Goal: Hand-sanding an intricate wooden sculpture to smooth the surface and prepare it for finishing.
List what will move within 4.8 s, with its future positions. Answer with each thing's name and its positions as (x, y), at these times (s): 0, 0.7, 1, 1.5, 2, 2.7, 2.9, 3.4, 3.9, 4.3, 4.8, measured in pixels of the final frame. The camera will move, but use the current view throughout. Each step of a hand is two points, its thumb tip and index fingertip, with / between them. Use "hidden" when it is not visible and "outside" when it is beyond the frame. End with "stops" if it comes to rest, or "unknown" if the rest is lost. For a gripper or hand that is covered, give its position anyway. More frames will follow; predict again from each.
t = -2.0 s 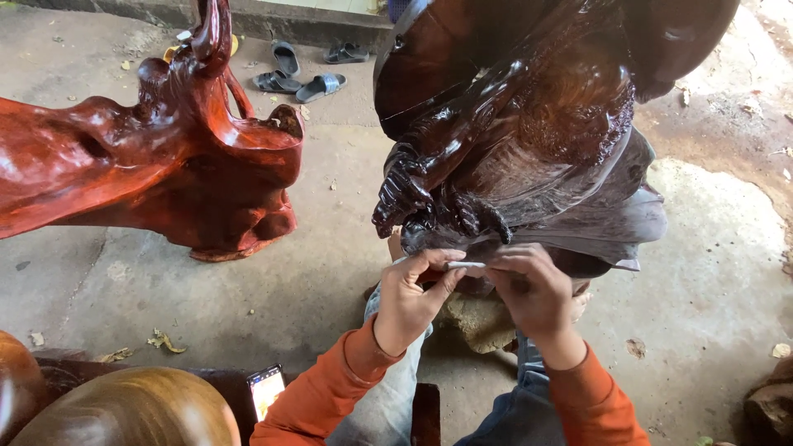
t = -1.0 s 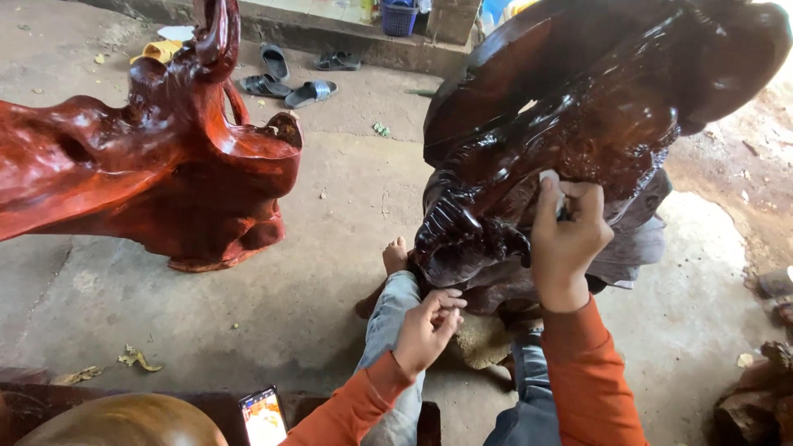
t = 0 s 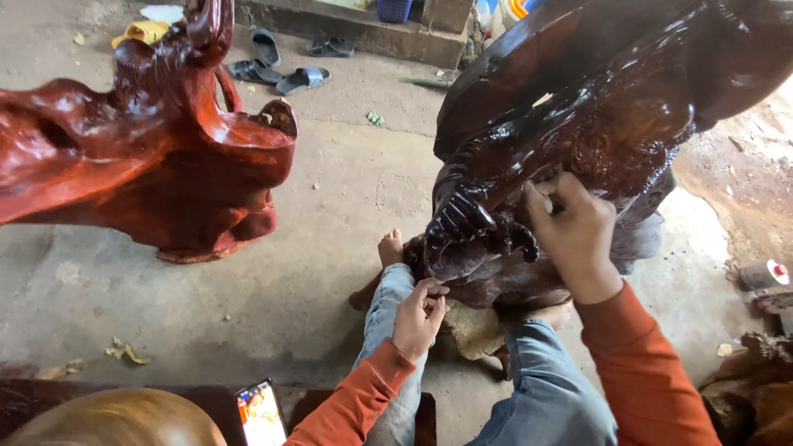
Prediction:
small folded piece of sandpaper: (549, 202) (521, 213) (521, 209) (555, 208) hidden hidden hidden hidden hidden (539, 195) hidden
right hand: (527, 189)/(543, 200) (509, 212)/(531, 231) (513, 215)/(528, 228) (539, 199)/(561, 212) (502, 211)/(517, 217) (523, 212)/(549, 233) (527, 203)/(549, 226) (542, 198)/(560, 212) (537, 191)/(553, 212) (552, 194)/(550, 194) (533, 189)/(527, 184)

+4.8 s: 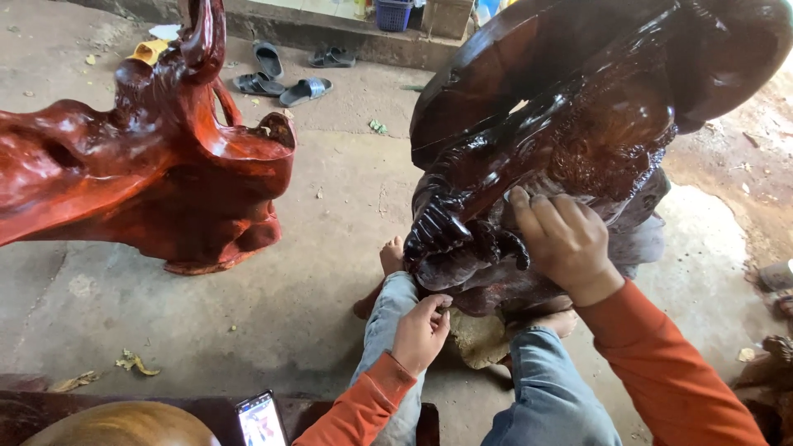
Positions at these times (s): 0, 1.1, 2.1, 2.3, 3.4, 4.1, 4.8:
small folded piece of sandpaper: hidden (513, 194) (537, 206) (532, 205) (505, 197) (524, 221) (530, 223)
right hand: (526, 195)/(519, 190) (523, 191)/(524, 186) (559, 211)/(547, 194) (552, 208)/(543, 193) (529, 206)/(513, 182) (535, 218)/(534, 216) (549, 218)/(540, 211)

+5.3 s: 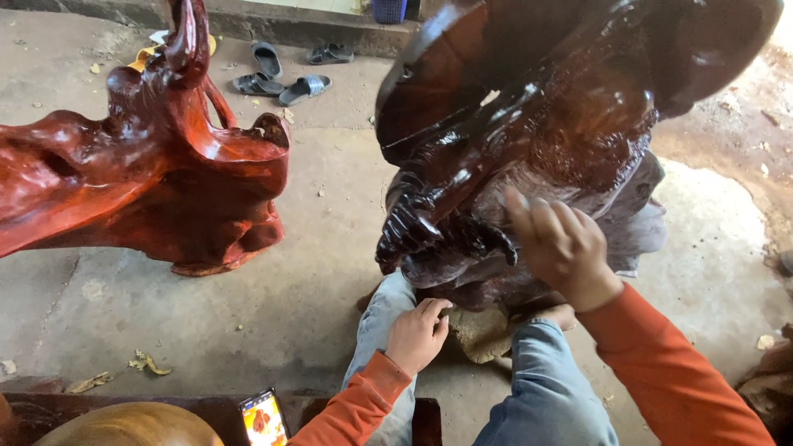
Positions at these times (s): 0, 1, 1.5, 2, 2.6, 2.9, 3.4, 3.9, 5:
small folded piece of sandpaper: hidden hidden (515, 190) (525, 198) (478, 292) (505, 257) (559, 196) hidden hidden
left hand: (441, 320)/(446, 306) (436, 320)/(441, 306) (437, 322)/(442, 308) (436, 323)/(440, 310) (496, 318)/(488, 291) (506, 267)/(516, 252) (544, 201)/(565, 189) (537, 185)/(553, 181) (555, 185)/(577, 176)
right hand: (517, 198)/(510, 183) (524, 205)/(517, 190) (514, 202)/(509, 163) (521, 184)/(514, 170) (468, 315)/(496, 277) (445, 325)/(480, 273) (409, 355)/(392, 311) (412, 358)/(389, 320) (406, 361)/(384, 329)

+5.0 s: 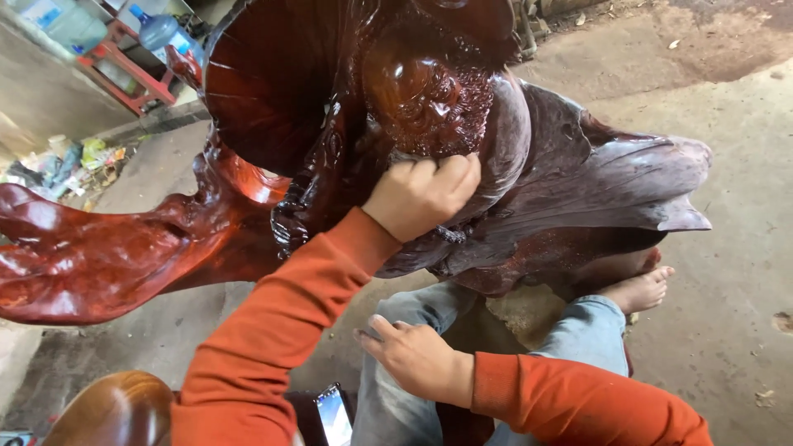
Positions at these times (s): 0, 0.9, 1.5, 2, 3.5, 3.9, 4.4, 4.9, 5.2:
left hand: (455, 163)/(469, 147) (427, 183)/(440, 171) (445, 173)/(452, 161) (441, 180)/(446, 172) (402, 201)/(403, 202) (389, 198)/(388, 194) (422, 186)/(430, 175) (416, 187)/(418, 184) (413, 261)/(406, 242)
right hand: (389, 356)/(360, 329) (393, 352)/(366, 326) (399, 352)/(376, 329) (395, 324)/(375, 294) (409, 316)/(382, 279) (408, 317)/(382, 276) (407, 324)/(389, 282) (408, 321)/(389, 278) (419, 298)/(408, 291)

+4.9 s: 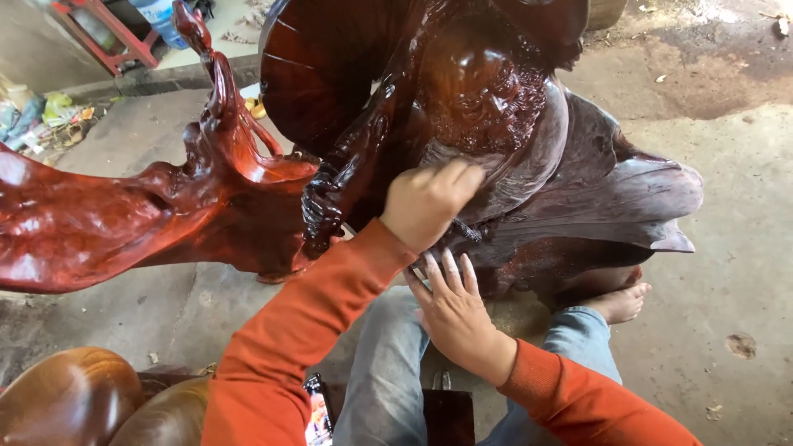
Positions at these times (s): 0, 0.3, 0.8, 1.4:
small folded piece of sandpaper: hidden hidden (450, 263) (444, 144)
left hand: (463, 175)/(468, 171) (452, 248)/(450, 227) (457, 322)/(462, 297) (439, 321)/(441, 311)
right hand: (421, 310)/(410, 265) (446, 286)/(437, 278) (463, 258)/(451, 239) (468, 148)/(447, 124)

